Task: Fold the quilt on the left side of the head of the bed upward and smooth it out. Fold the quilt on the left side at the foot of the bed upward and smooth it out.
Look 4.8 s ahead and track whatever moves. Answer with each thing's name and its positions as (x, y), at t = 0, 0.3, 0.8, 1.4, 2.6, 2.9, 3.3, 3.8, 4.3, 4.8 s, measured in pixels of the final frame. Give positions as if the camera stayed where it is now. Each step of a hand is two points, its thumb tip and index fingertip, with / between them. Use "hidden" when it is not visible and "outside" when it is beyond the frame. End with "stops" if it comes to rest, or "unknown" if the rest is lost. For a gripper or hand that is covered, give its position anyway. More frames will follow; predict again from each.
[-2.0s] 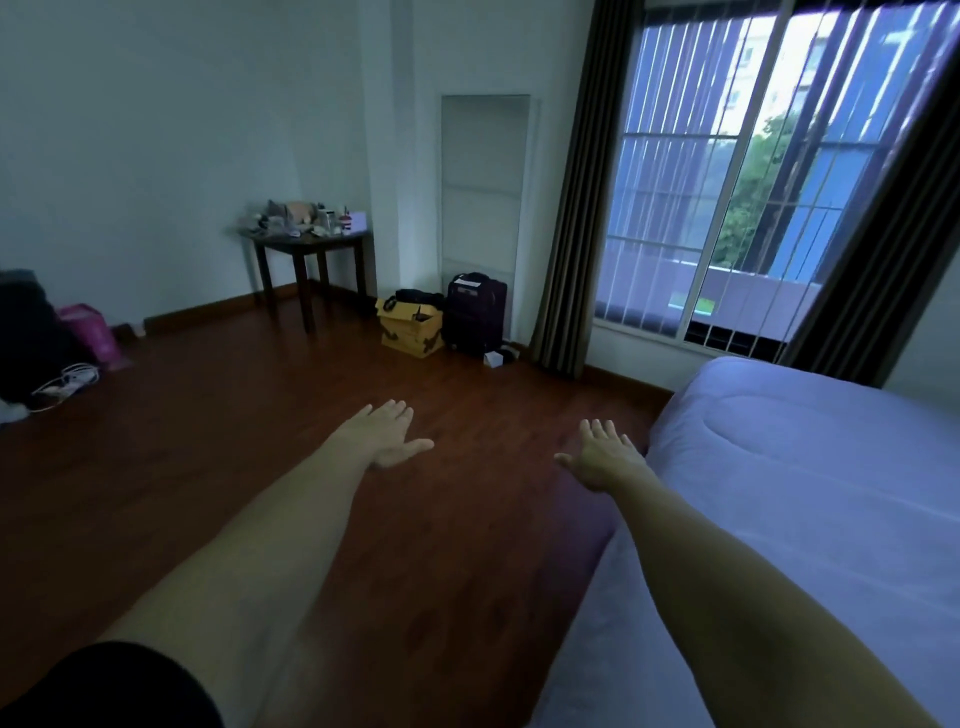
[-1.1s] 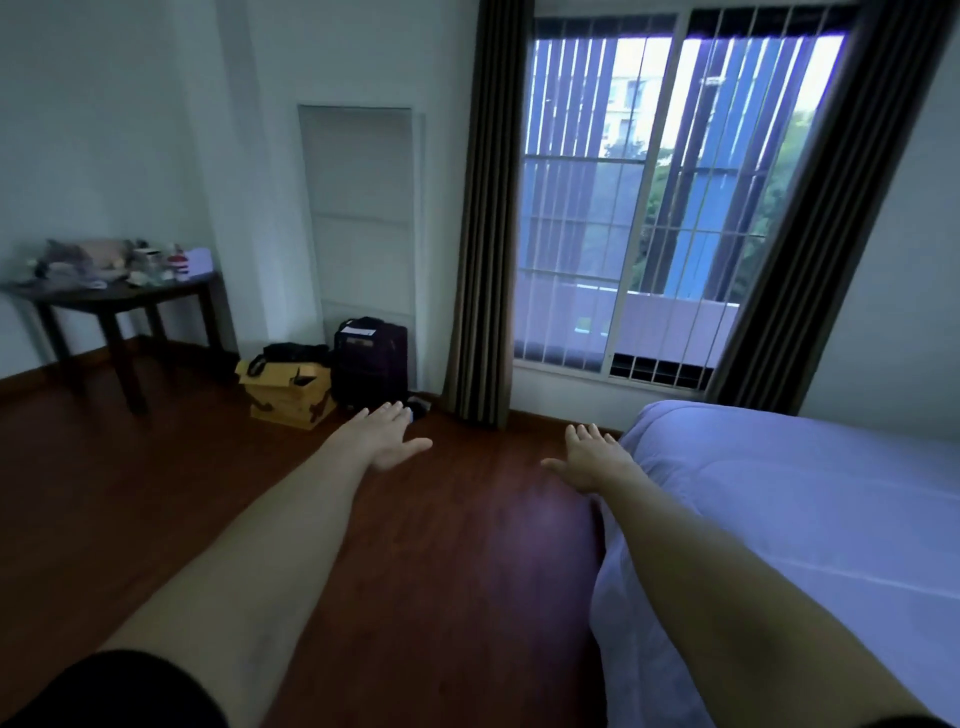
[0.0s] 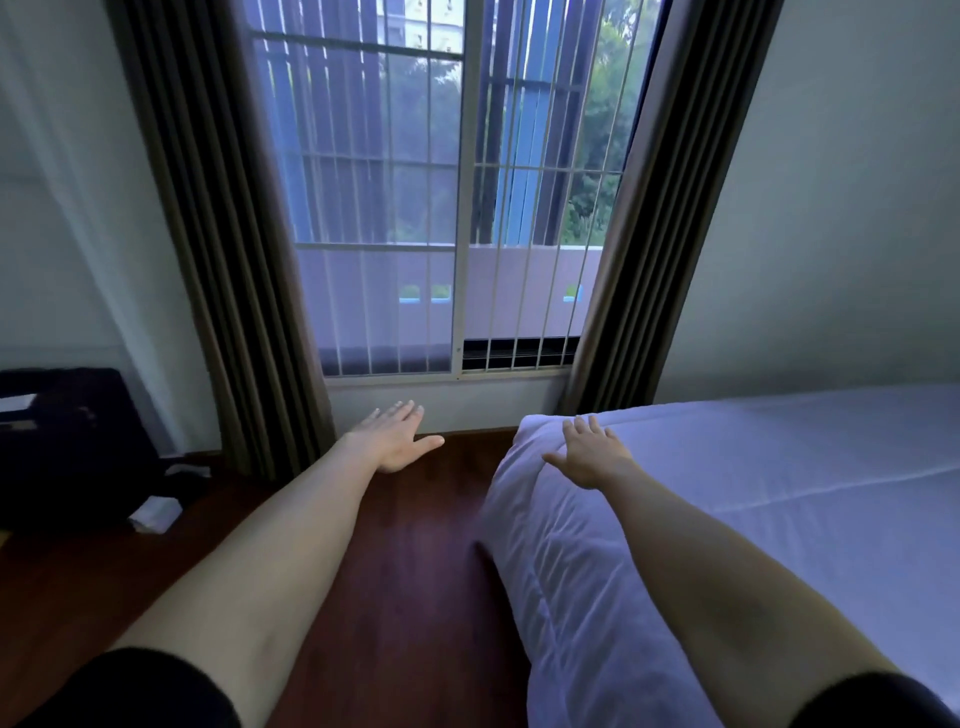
lavender quilt: (780, 503) (780, 503) (780, 503) (780, 503) (732, 525) (747, 572) (723, 569) (744, 603) (757, 600) outside
left hand: (443, 433)/(420, 398) (487, 385)/(475, 362) (544, 375)/(545, 366) (577, 399)/(575, 399) (573, 397)/(571, 402) (606, 424)/(624, 415) (566, 440)/(592, 416) (625, 454)/(646, 445) (625, 452)/(646, 442) (626, 364)/(641, 359)
right hand: (546, 447)/(571, 414) (565, 408)/(586, 387) (598, 407)/(622, 402) (606, 419)/(630, 420) (600, 429)/(627, 436) (609, 437)/(641, 453) (583, 449)/(625, 464) (632, 485)/(664, 508) (620, 491)/(649, 519) (647, 386)/(679, 392)

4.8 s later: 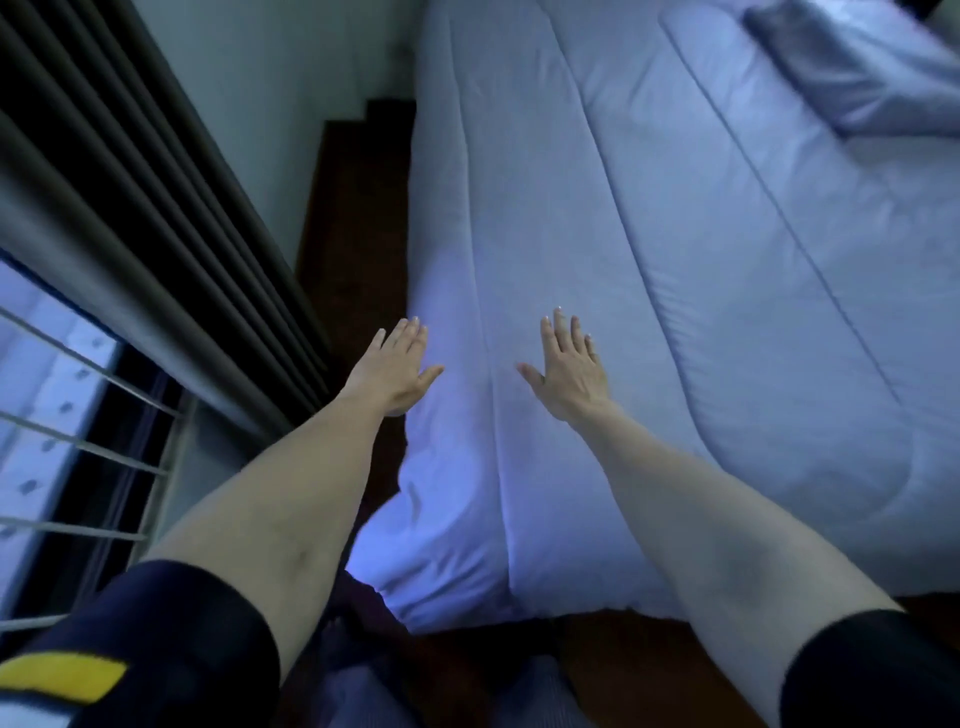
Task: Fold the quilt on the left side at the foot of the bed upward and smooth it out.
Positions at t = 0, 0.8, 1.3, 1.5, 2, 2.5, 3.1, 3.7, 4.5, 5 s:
lavender quilt: (675, 270) (675, 270) (675, 270) (675, 270) (675, 270) (675, 270) (675, 270) (675, 270) outside outside
left hand: (429, 360)/(412, 319) (177, 92)/(159, 44) outside outside outside outside outside outside outside outside
right hand: (515, 357)/(544, 314) (304, 109)/(349, 51) outside outside outside outside outside outside outside outside/(483, 4)

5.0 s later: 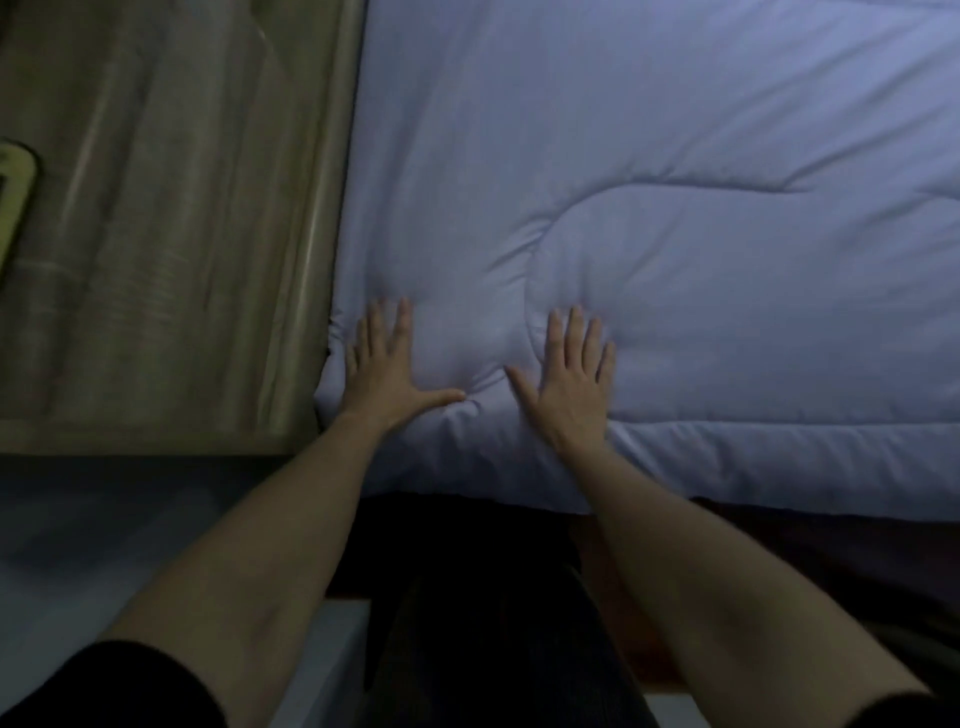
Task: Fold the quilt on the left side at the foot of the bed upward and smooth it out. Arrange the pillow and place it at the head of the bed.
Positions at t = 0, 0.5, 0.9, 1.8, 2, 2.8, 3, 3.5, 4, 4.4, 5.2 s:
lavender quilt: (645, 225) (654, 265) (654, 283) (884, 266) (913, 278) outside outside outside (934, 218) outside outside
left hand: (460, 403)/(394, 307) (485, 382)/(467, 308) (528, 359)/(511, 302) (912, 393)/(919, 344) (941, 398)/outside (953, 360)/outside (944, 359)/outside (946, 357)/(959, 308) (895, 313)/(882, 257) outside/(946, 220) unknown
right hand: (509, 377)/(557, 327) (557, 384)/(598, 336) (638, 397)/(687, 384) (955, 438)/outside outside/(959, 481) outside outside outside outside outside unknown

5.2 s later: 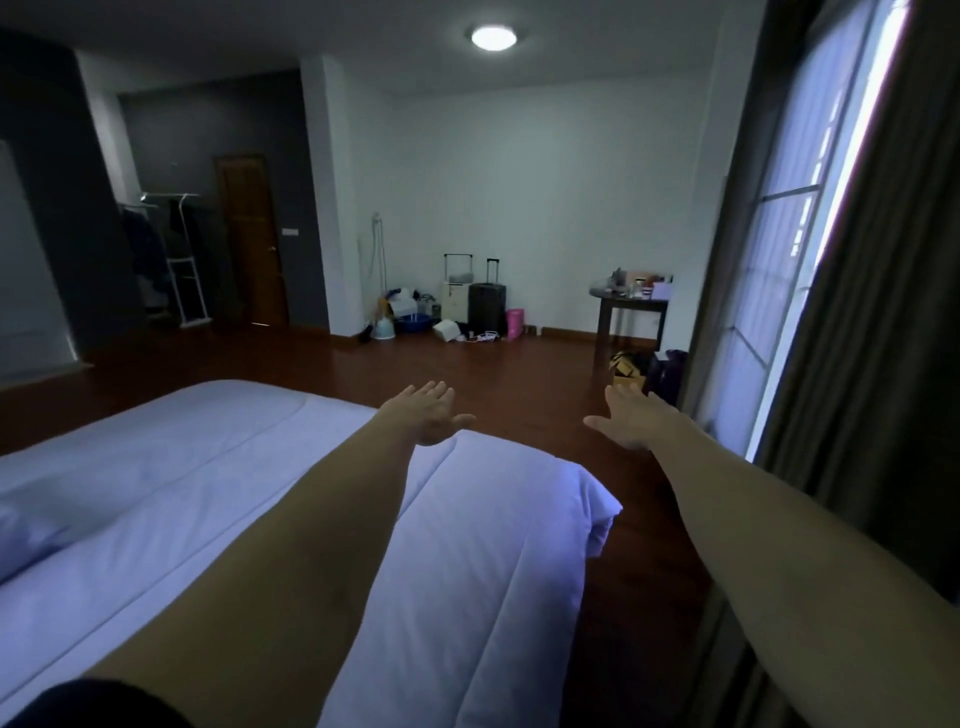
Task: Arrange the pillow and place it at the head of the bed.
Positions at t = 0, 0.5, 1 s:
left hand: (476, 415)/(455, 383) (570, 348)/(548, 330) (578, 312)/(561, 301)
right hand: (591, 414)/(614, 385) (649, 362)/(663, 342) (642, 325)/(653, 310)

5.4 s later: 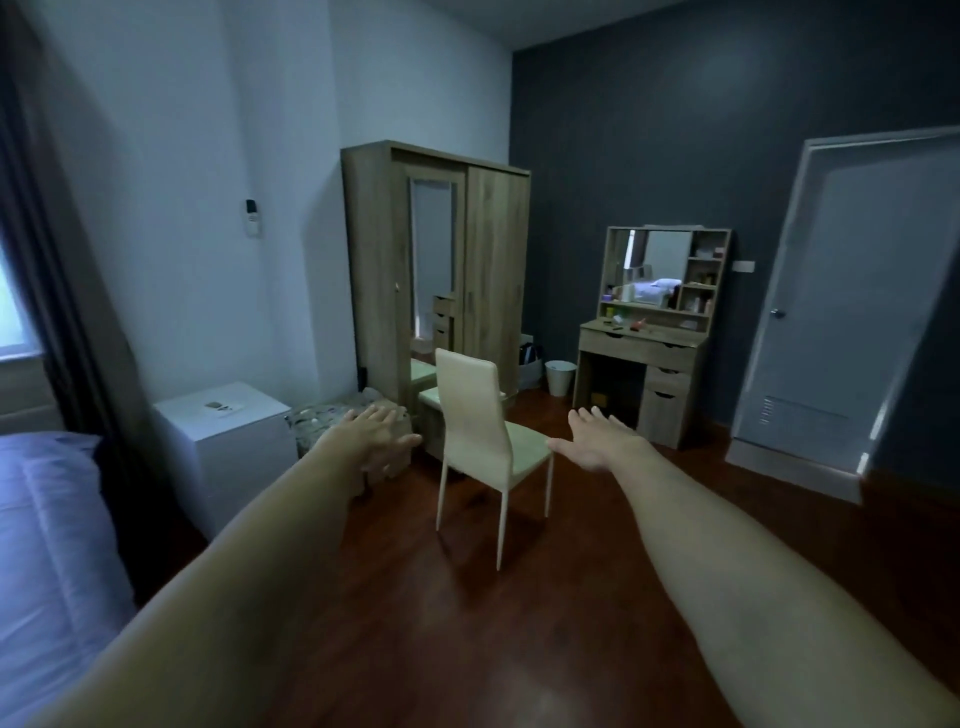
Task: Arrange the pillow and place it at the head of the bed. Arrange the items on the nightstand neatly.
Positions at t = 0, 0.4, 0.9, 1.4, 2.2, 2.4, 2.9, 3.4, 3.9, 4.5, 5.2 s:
left hand: (407, 433)/(402, 407) (343, 369)/(315, 355) (227, 349)/(198, 341) (153, 335)/(120, 330) outside outside outside outside outside outside outside
right hand: (543, 433)/(569, 403) (430, 358)/(446, 339) (307, 340)/(318, 326) (223, 326)/(230, 314) (29, 349)/(19, 338) outside outside outside outside outside outside

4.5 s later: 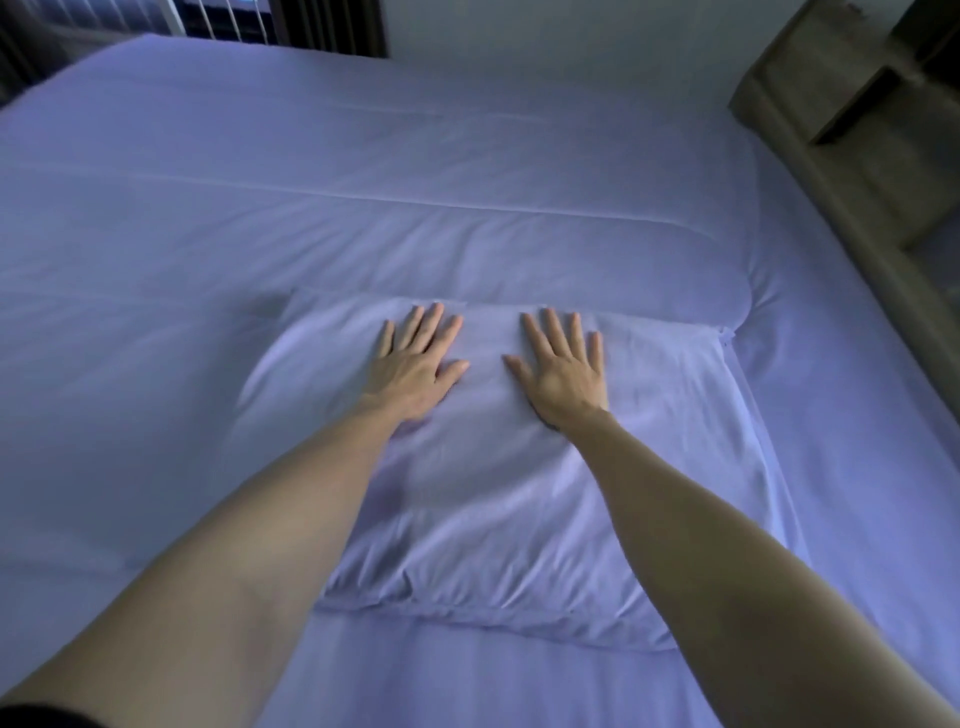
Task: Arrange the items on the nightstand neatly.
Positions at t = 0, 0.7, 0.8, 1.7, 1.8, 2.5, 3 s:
lavender pillow: (502, 458) (502, 458) (502, 458) (515, 466) (515, 471) (499, 492) (500, 468)
left hand: (459, 363)/(451, 315) (418, 474)/(386, 402) (407, 509)/(366, 424) (235, 554)/(189, 561) (233, 586)/(188, 589) (154, 610)/(129, 560) (336, 519)/(312, 461)
right hand: (512, 356)/(530, 316) (476, 447)/(513, 395) (498, 476)/(540, 426) (639, 576)/(653, 617) (632, 577)/(608, 610) (672, 649)/(683, 650) (606, 541)/(660, 505)

